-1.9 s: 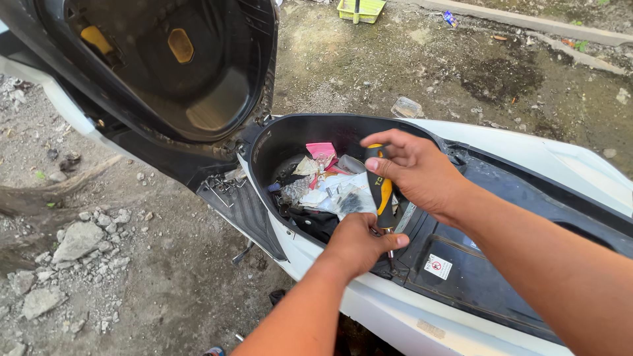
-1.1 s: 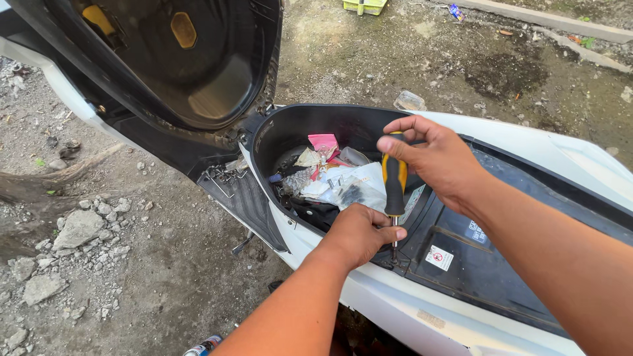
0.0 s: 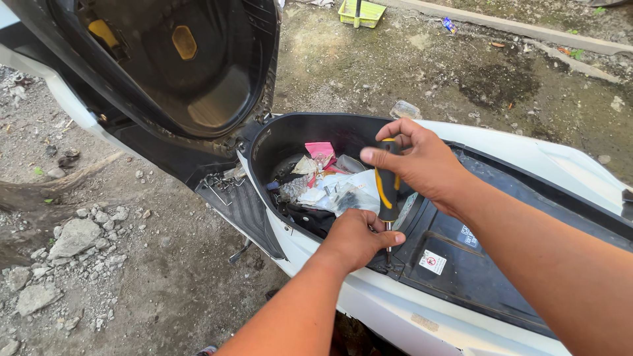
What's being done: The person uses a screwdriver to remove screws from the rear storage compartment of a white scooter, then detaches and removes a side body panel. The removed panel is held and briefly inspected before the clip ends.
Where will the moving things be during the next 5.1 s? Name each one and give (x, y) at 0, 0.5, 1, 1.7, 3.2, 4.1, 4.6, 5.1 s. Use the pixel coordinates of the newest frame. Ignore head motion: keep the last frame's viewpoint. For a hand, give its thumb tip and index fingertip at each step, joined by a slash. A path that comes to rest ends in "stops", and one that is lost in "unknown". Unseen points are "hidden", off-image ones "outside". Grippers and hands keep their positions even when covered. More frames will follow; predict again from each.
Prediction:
black and yellow screwdriver: (388, 196) (383, 194) (385, 193) (385, 195) (395, 193) (432, 176) (422, 183) (407, 193)
left hand: (400, 240)/(379, 242) (398, 242)/(374, 241) (404, 246)/(375, 248) (384, 265)/(392, 257) (408, 250)/(379, 241) (390, 266)/(391, 262) (380, 250)/(386, 247) (393, 241)/(400, 237)
right hand: (372, 158)/(382, 144) (364, 173)/(368, 142) (367, 186)/(371, 164) (383, 180)/(382, 148) (370, 188)/(379, 164) (439, 152)/(426, 117) (415, 158)/(425, 141) (397, 170)/(402, 150)

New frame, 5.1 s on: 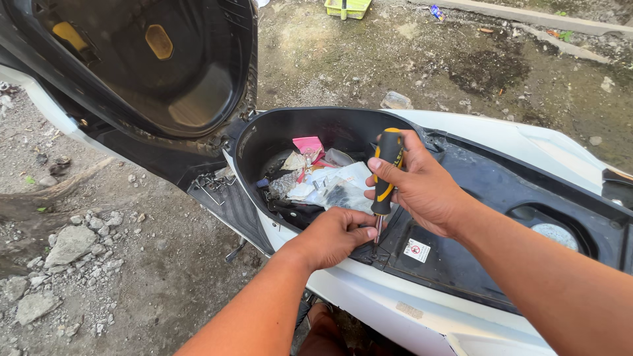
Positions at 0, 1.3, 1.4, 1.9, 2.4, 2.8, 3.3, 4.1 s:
black and yellow screwdriver: (385, 184) (383, 182) (397, 176) (404, 183) (390, 181) (385, 180) (369, 188) (366, 185)
left hand: (376, 233)/(383, 229) (368, 256)/(371, 252) (361, 258)/(371, 253) (376, 256)/(371, 251) (370, 233)/(382, 238) (372, 228)/(386, 231) (367, 223)/(381, 225) (384, 248)/(360, 247)
right hand: (373, 162)/(378, 141) (364, 178)/(371, 161) (380, 168)/(385, 151) (388, 172)/(394, 162) (374, 175)/(384, 153) (371, 178)/(379, 150) (358, 189)/(359, 160) (354, 189)/(349, 165)

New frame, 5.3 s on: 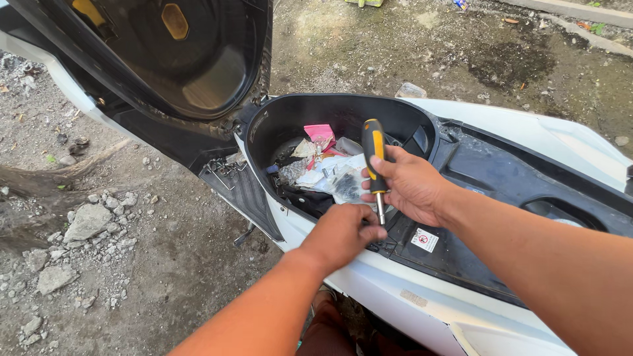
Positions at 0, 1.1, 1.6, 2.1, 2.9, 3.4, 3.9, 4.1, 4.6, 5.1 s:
black and yellow screwdriver: (376, 171) (460, 212) (446, 195) (445, 189) (463, 189) (427, 170) (401, 169) (396, 168) (387, 172) (390, 169)
left hand: (385, 236)/(376, 229) (381, 245)/(382, 239) (390, 243)/(379, 237) (376, 244)/(371, 233) (389, 242)/(372, 240) (383, 221)/(386, 222) (388, 222)/(394, 220) (393, 227)/(379, 224) (399, 226)/(386, 226) (401, 226)/(393, 217)
right hand: (373, 160)/(367, 153) (442, 213)/(468, 201) (430, 201)/(453, 178) (432, 194)/(449, 173) (452, 192)/(467, 174) (418, 179)/(429, 151) (392, 182)/(391, 145) (380, 167)/(381, 149) (366, 166)/(368, 144) (384, 160)/(381, 133)

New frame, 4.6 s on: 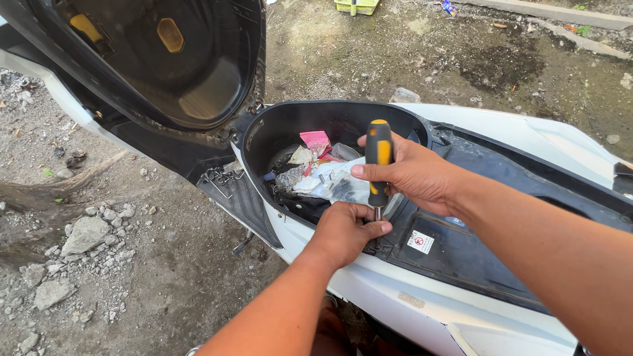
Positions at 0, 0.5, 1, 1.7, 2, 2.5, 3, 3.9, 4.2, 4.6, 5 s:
black and yellow screwdriver: (378, 175) (381, 172) (422, 177) (447, 254) (453, 273) (442, 281) (455, 238) (449, 249) (449, 252) (451, 231) (426, 216)
left hand: (392, 228)/(380, 229) (395, 228)/(386, 220) (376, 236)/(384, 232) (372, 247)/(378, 242) (377, 247)/(380, 244) (375, 248)/(378, 245) (370, 248)/(373, 245) (379, 245)/(377, 239) (381, 246)/(378, 239) (378, 238)/(375, 235) (349, 186)/(354, 189)
right hand: (357, 171)/(359, 148) (374, 164)/(371, 138) (423, 171)/(429, 140) (439, 269)/(476, 245) (453, 290)/(489, 269) (450, 306)/(447, 272) (475, 265)/(447, 227) (457, 248)/(450, 244) (454, 241)/(444, 247) (470, 225)/(455, 226) (438, 206)/(418, 221)

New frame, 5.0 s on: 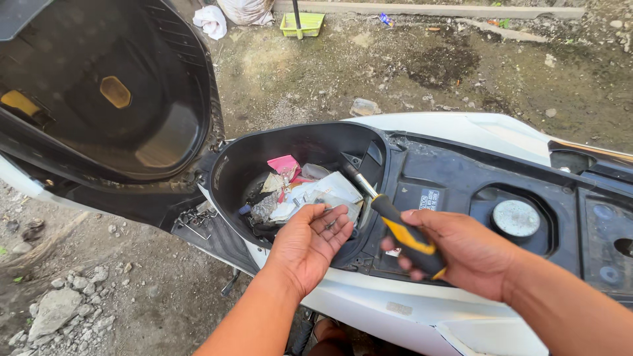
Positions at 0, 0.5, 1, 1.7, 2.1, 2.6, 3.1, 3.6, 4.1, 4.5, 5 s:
black and yellow screwdriver: (396, 223) (417, 232) outside outside outside outside outside outside outside (201, 307) (217, 296)
small dark screw: (330, 227) (365, 223) (426, 354) hidden hidden outside outside outside (125, 310) (186, 283) (240, 259)
small black fastener: hidden (351, 217) (406, 353) hidden hidden hidden hidden hidden hidden hidden hidden
left hand: (320, 207)/(326, 209) (345, 214)/(362, 194) outside/(403, 316) outside outside outside outside outside (123, 297)/(149, 292) (236, 247)/(250, 247) (244, 243)/(260, 244)
right hand: (404, 212)/(390, 230) (416, 225)/(405, 231) outside outside outside outside outside outside outside (205, 300)/(209, 295) (223, 294)/(221, 290)

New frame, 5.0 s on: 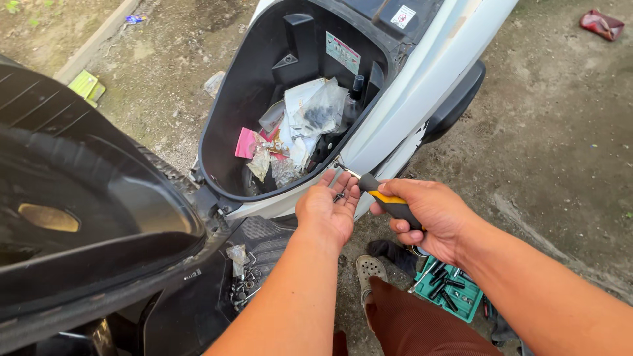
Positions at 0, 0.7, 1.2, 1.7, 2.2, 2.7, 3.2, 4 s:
left hand: (326, 183)/(333, 172) (338, 169)/(346, 170) (341, 169)/(347, 174) (354, 162)/(355, 181) (353, 168)/(361, 179) (347, 166)/(357, 171) (337, 165)/(342, 174) (339, 164)/(346, 166)
right hand: (386, 184)/(377, 194) (385, 187)/(378, 194) (388, 184)/(379, 194) (365, 199)/(365, 182) (371, 209)/(378, 189) (373, 198)/(391, 180) (384, 199)/(391, 203) (385, 183)/(373, 210)

